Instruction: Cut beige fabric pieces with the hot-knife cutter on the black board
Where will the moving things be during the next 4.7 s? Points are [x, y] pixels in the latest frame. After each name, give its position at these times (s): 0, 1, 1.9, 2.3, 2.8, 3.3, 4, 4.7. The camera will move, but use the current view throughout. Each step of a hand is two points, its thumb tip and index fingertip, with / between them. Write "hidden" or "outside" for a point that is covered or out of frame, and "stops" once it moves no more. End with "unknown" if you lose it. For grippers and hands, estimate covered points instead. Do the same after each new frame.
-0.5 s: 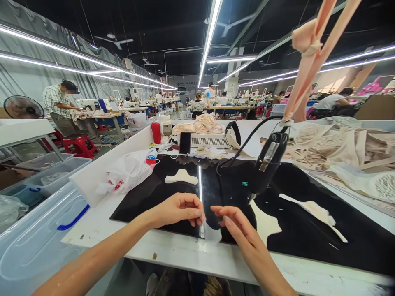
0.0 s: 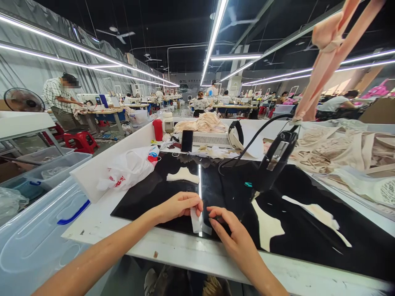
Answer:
translucent mesh fabric piece: [201, 223] [205, 216] stops
stack of pale beige fabric pieces: [321, 215] [321, 215] [312, 211] [303, 219] [307, 222] stops
left hand: [204, 199]/[200, 212] [197, 210]/[201, 213] [196, 212]/[200, 213] [196, 211]/[199, 213] stops
right hand: [212, 219]/[208, 220] [254, 222]/[248, 221] [317, 218]/[320, 218] [304, 227]/[307, 229] [325, 242]/[319, 240] [330, 244]/[322, 238] [325, 233]/[322, 237] [353, 219]/[346, 217]

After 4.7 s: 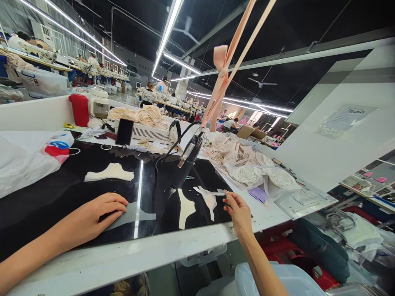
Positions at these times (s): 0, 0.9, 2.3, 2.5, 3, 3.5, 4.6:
translucent mesh fabric piece: hidden hidden [215, 200] [219, 193] [196, 204] [137, 236] [127, 226]
translucent mesh fabric piece: [216, 192] [226, 192] hidden hidden hidden [226, 203] [226, 203]
left hand: [121, 213]/[126, 215] [121, 213]/[126, 215] [121, 213]/[126, 215] [119, 214]/[125, 214] [122, 205]/[132, 203] [131, 251]/[128, 248] [105, 226]/[92, 241]
right hand: [226, 193]/[224, 192] [237, 187]/[236, 187] [220, 200]/[218, 202] [227, 188]/[225, 190] [203, 198]/[198, 204] [141, 225]/[140, 237] [147, 218]/[150, 232]

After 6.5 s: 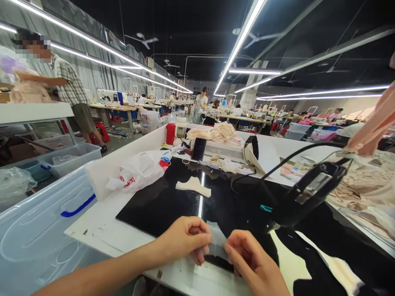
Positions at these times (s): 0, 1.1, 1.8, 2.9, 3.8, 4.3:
black hot-knife cutter: [307, 194] [307, 194] [307, 194] hidden [261, 191] [256, 189]
translucent mesh fabric piece: [213, 226] [215, 238] [215, 237] [228, 249] stops
translucent mesh fabric piece: [217, 241] [215, 236] [215, 235] [227, 247] stops
left hand: [220, 242]/[209, 243] [209, 234]/[203, 237] [212, 230]/[208, 235] [231, 262]/[220, 253] [232, 265]/[220, 248] [230, 266]/[218, 249]

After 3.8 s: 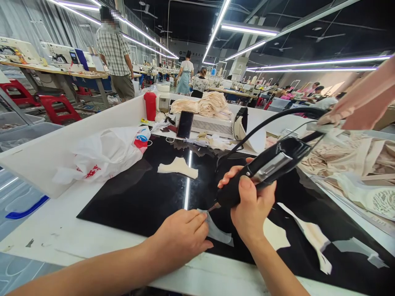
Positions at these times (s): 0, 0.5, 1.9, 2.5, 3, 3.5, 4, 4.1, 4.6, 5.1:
black hot-knife cutter: [259, 174] [253, 172] [331, 201] [323, 203] [337, 214] [311, 203] [231, 187] [223, 186] [222, 194] [246, 192]
translucent mesh fabric piece: [214, 229] [214, 230] [212, 228] [216, 231] [216, 227] [204, 230] [189, 232] [189, 232] [189, 232] [194, 231]
translucent mesh fabric piece: [214, 229] [214, 229] [212, 227] [216, 230] [216, 227] [204, 229] [189, 232] [189, 232] [189, 232] [194, 231]
left hand: [217, 245]/[205, 229] [215, 246]/[203, 230] [211, 245]/[211, 230] [212, 245]/[214, 230] [223, 263]/[225, 242] [191, 234]/[196, 219] [172, 226]/[178, 220] [169, 221]/[177, 217] [168, 220]/[177, 217] [173, 232]/[181, 236]
right hand: [239, 173]/[249, 162] [234, 171]/[244, 158] [303, 200]/[301, 182] [284, 200]/[290, 185] [296, 212]/[298, 192] [262, 204]/[275, 187] [205, 190]/[221, 173] [201, 190]/[217, 173] [201, 191]/[217, 175] [223, 188]/[240, 172]

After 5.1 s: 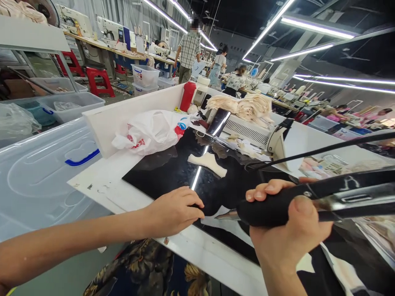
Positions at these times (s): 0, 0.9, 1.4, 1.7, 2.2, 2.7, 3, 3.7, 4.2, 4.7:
black hot-knife cutter: [318, 201] [319, 193] [314, 199] [305, 198] [299, 197] [337, 203] [334, 200] [332, 194] [332, 200] [341, 215]
translucent mesh fabric piece: [225, 221] [228, 218] [228, 220] [225, 220] [226, 222] [222, 213] [218, 201] [219, 211] stops
translucent mesh fabric piece: [225, 221] [228, 218] [228, 220] [225, 220] [226, 222] [222, 213] [218, 201] [219, 211] stops
left hand: [199, 216]/[204, 222] [209, 230]/[233, 215] [208, 232]/[232, 217] [206, 231]/[234, 218] [206, 232]/[228, 219] [204, 206]/[201, 207] [206, 179]/[208, 184] [222, 239]/[227, 210] stops
right hand: [286, 190]/[302, 181] [285, 184]/[302, 180] [285, 188]/[299, 182] [279, 190]/[293, 182] [275, 190]/[288, 180] [310, 192]/[326, 186] [302, 186]/[318, 182] [295, 183]/[309, 181] [296, 189]/[306, 184] [304, 203]/[315, 194]

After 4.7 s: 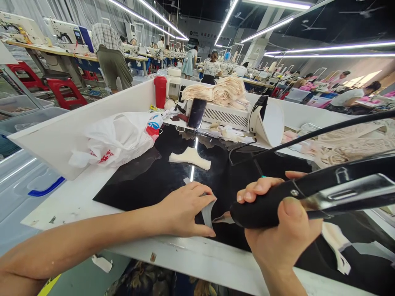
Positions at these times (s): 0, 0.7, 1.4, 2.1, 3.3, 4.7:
black hot-knife cutter: [315, 196] [311, 202] [343, 184] [319, 195] [326, 196] [305, 210]
translucent mesh fabric piece: [207, 212] [207, 213] [219, 210] [220, 216] [220, 209] [220, 215]
translucent mesh fabric piece: [207, 212] [207, 213] [219, 210] [220, 216] [220, 209] [220, 215]
left hand: [214, 239]/[218, 204] [214, 240]/[218, 205] [213, 214]/[214, 220] [210, 217]/[216, 219] [209, 238]/[222, 227] [208, 240]/[214, 228]
right hand: [277, 190]/[289, 176] [277, 194]/[289, 180] [299, 179]/[321, 172] [276, 191]/[290, 177] [277, 190]/[291, 177] [277, 196]/[293, 179]

